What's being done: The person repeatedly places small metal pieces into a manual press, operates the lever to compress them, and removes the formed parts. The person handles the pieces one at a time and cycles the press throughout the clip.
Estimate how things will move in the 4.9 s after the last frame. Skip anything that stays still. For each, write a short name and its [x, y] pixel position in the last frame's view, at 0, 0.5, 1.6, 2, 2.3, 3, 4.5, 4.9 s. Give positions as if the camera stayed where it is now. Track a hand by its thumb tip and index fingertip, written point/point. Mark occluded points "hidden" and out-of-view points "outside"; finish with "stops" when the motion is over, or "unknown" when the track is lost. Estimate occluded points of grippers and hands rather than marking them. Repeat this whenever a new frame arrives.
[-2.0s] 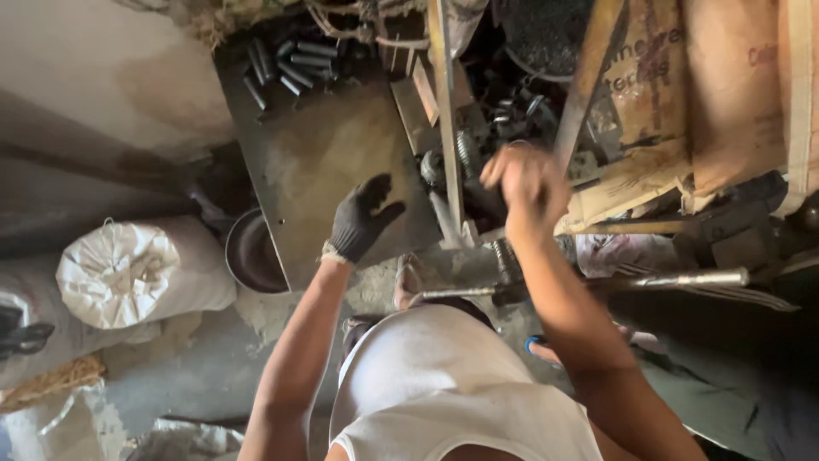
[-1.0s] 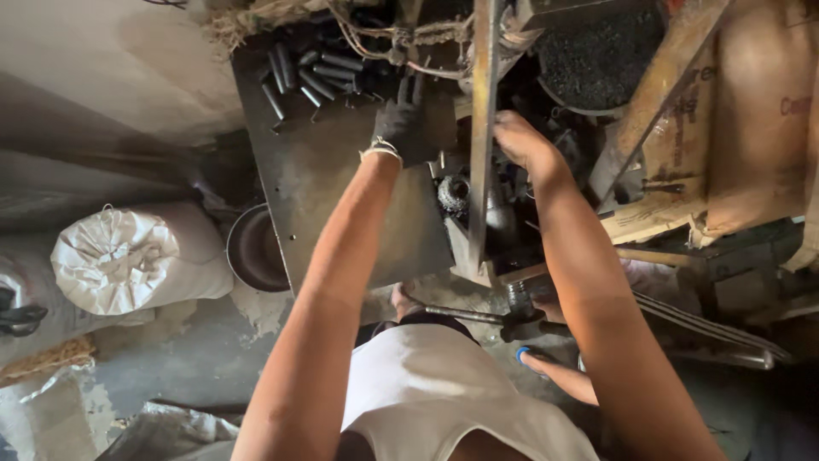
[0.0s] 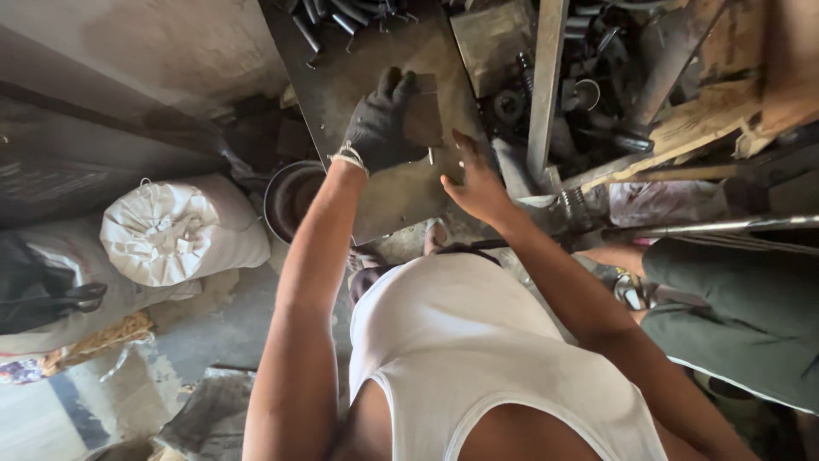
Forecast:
rectangular metal mold block: [422, 115] [396, 127] [420, 118] [420, 118] [419, 129] [391, 134] [430, 160] [426, 153]
metal mold plate with long pins: hidden [369, 104] [384, 106] [384, 106] [378, 113] [365, 128] [362, 127] [372, 104]
small metal mold end plate: [433, 154] [416, 151] [467, 95] [478, 77] [486, 63] [504, 32] stops
left hand: [425, 152]/[408, 69] [390, 127]/[355, 97] [489, 107]/[486, 74] [522, 41]/[518, 5] [390, 95]/[386, 72] [387, 163]/[390, 100] [361, 68]/[347, 76] [344, 50]/[331, 57]
right hand: [441, 178]/[456, 130] [397, 168]/[425, 120] [637, 189]/[641, 182] [621, 216]/[629, 211] [545, 201]/[546, 191] [392, 156]/[406, 119] [429, 185]/[440, 133] [448, 153]/[421, 135]

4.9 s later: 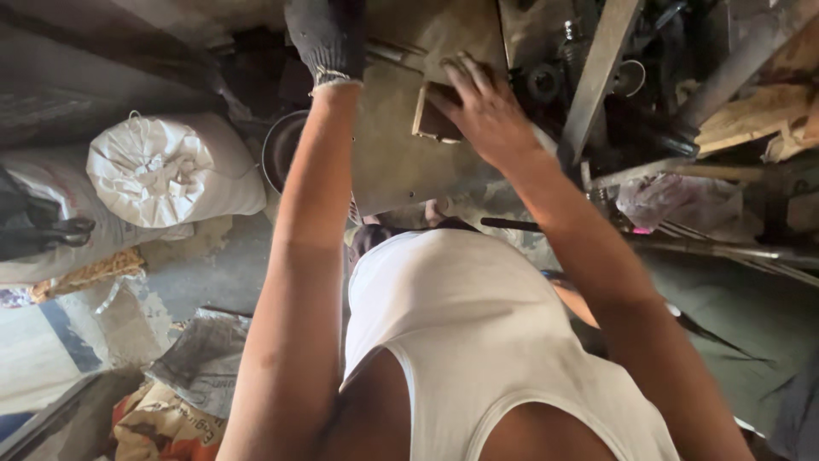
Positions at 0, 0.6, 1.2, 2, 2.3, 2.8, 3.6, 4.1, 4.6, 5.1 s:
rectangular metal mold block: [438, 113] [459, 102] [459, 99] [452, 110] [452, 110] [452, 110] [421, 112] [455, 136] [422, 109] [400, 96]
metal mold plate with long pins: [381, 51] [365, 32] [365, 32] [365, 32] [365, 32] [365, 32] [363, 39] [383, 76] [387, 84] [370, 74]
black molded plastic tubes: hidden [455, 143] [454, 141] [688, 60] outside [664, 11] hidden hidden hidden hidden
left hand: outside [465, 77]/[443, 77] [466, 75]/[439, 79] [410, 141]/[401, 119] [417, 145]/[408, 125] [418, 144]/[412, 127] [361, 25]/[319, 13] [376, 58]/[359, 26] [387, 77]/[376, 54] [374, 68]/[367, 52]
right hand: [462, 114]/[434, 92] [454, 126]/[446, 138] [453, 137]/[450, 145] [698, 74]/[681, 79] outside/[648, 4] [690, 1]/[682, 2] [420, 148]/[392, 97] [450, 166]/[466, 98] [402, 130]/[429, 94] [421, 141]/[441, 77]

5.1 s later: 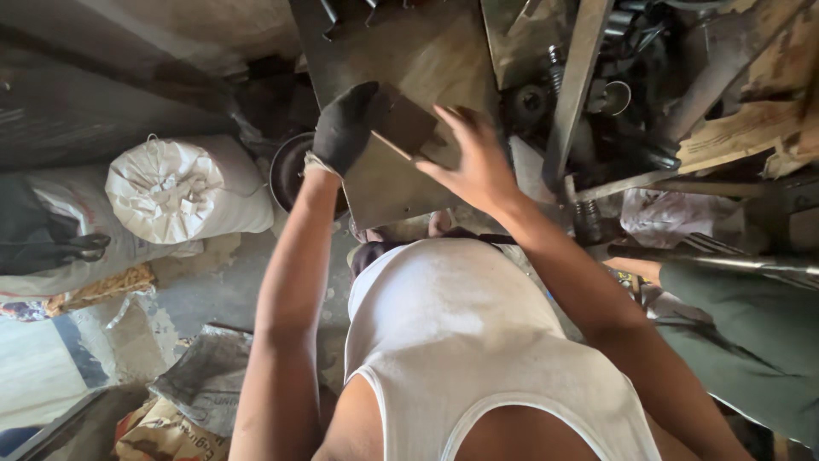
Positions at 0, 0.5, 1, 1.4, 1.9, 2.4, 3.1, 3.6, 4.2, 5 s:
rectangular metal mold block: [404, 123] [404, 122] [404, 122] [404, 122] [400, 120] [404, 119] [433, 147] [501, 50] [545, 31] [557, 6]
metal mold plate with long pins: [376, 102] [379, 106] [379, 106] [379, 106] [370, 99] [372, 100] [412, 116] hidden hidden hidden
small metal mold end plate: [525, 13] [516, 20] [478, 98] [452, 153] [431, 151] [432, 132] [453, 181] hidden hidden hidden
left hand: [380, 98]/[374, 83] [526, 36]/outside [499, 107]/[497, 77] [444, 173]/[443, 159] [376, 98]/[372, 88] [376, 110]/[389, 100] [452, 176]/[399, 127] [521, 84]/[464, 22] [539, 62]/outside [559, 54]/[542, 24]
right hand: [424, 165]/[442, 106] [605, 147]/[610, 137] [551, 196]/[549, 176] [468, 154]/[461, 157] [445, 140]/[441, 146] [469, 129]/[464, 129] [607, 154]/[614, 134] [608, 138]/[617, 146] [612, 138]/[614, 140] [617, 145]/[615, 148]

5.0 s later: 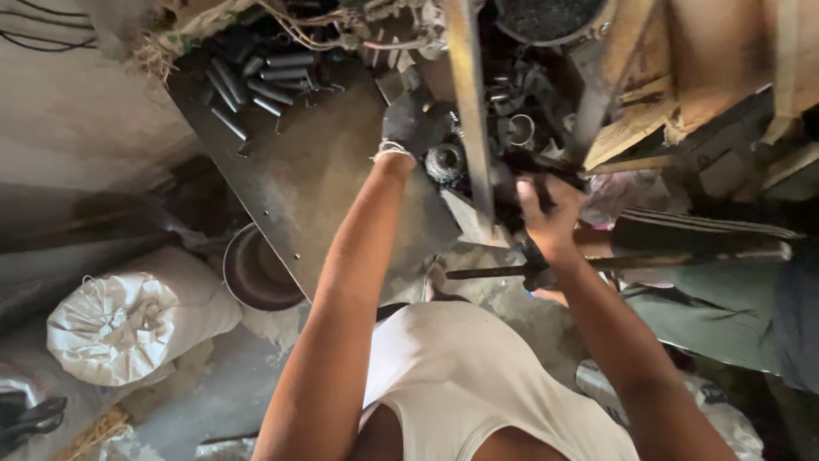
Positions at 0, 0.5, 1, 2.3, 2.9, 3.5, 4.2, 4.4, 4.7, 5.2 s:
long steel screw handle bar: [537, 269] [565, 255] [519, 244] [520, 248] [536, 247] [541, 244] [546, 243] stops
small press control lever: hidden hidden [646, 68] [656, 2] [596, 15] [614, 5] [618, 5] [618, 5] [622, 1] [632, 2]
left hand: [449, 104]/[425, 81] [386, 194]/[369, 164] [378, 262]/[364, 243] [454, 327]/[444, 329] [486, 338]/[467, 344] [489, 334]/[470, 343] [494, 332]/[478, 342] stops
right hand: [525, 179]/[525, 181] [665, 268]/[674, 245] [494, 261]/[485, 258] [640, 8]/outside [593, 31]/[580, 11] [601, 5]/outside [604, 6]/outside [604, 5]/outside [608, 2]/outside [615, 1]/outside

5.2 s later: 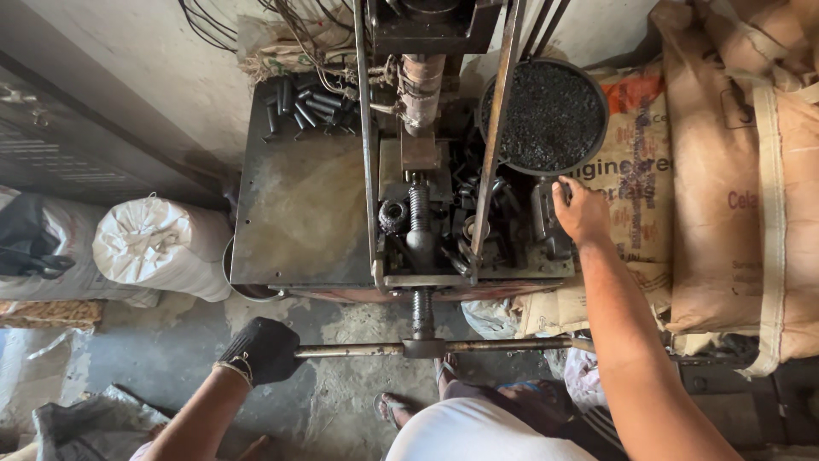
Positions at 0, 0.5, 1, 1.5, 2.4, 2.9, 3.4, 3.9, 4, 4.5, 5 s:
long steel screw handle bar: [424, 347] [423, 346] [424, 353] [422, 343] [422, 330] [449, 333] [380, 310] [449, 343] [448, 345] [422, 355] [422, 355]
small press control lever: [566, 191] [565, 192] [575, 200] [570, 243] stops
left hand: [298, 359]/[283, 357] [301, 352]/[288, 351] [294, 359]/[287, 355] [302, 336]/[294, 337] [303, 335]/[290, 330] [316, 332]/[306, 330] [298, 259]/[304, 251] [284, 252]/[292, 243] [283, 254]/[291, 245] [368, 198]/[367, 158] [413, 168]/[396, 109]
right hand: [555, 185]/[561, 177] [558, 183]/[562, 178] [580, 183]/[576, 172] [562, 236]/[572, 233] [586, 257]/[592, 255] [604, 304]/[584, 298] [291, 341]/[303, 331] [351, 322]/[365, 318] [363, 314]/[376, 309] [447, 132]/[448, 138] [442, 167]/[446, 164]

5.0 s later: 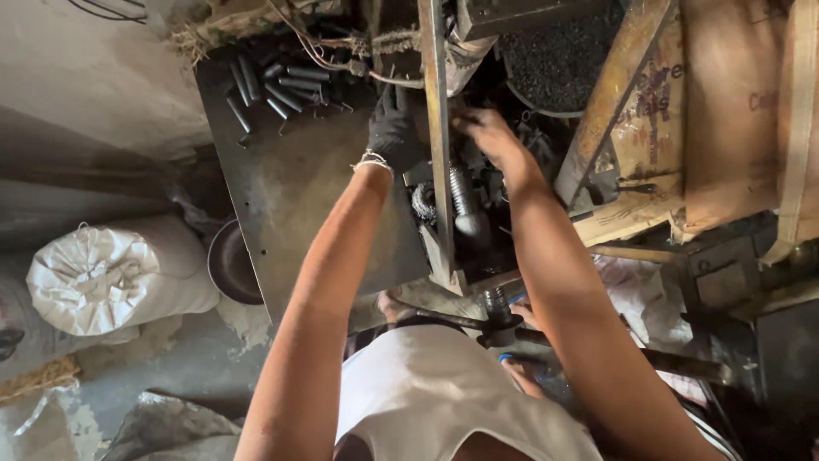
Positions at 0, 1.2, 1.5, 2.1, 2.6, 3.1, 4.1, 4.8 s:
rectangular metal mold block: [422, 124] [314, 215] [307, 220] [319, 213] [319, 213] [320, 225] [337, 273] [313, 258]
metal mold plate with long pins: hidden [281, 195] [284, 196] [299, 191] [299, 191] hidden hidden [279, 241]
small metal mold end plate: hidden [340, 233] [364, 267] [381, 243] hidden hidden [384, 151] [384, 151]
left hand: [439, 141]/[396, 72] [300, 220]/[260, 194] [300, 220]/[261, 193] [380, 263]/[384, 235] [429, 126]/[426, 121] [311, 186]/[318, 178] [331, 283]/[340, 238] [294, 258]/[299, 214]
right hand: [457, 123]/[456, 115] [323, 245]/[348, 205] [347, 281]/[372, 241] [482, 266]/[492, 254] [480, 244]/[486, 240] [428, 272]/[434, 261] [330, 266]/[351, 221] [323, 265]/[339, 224]

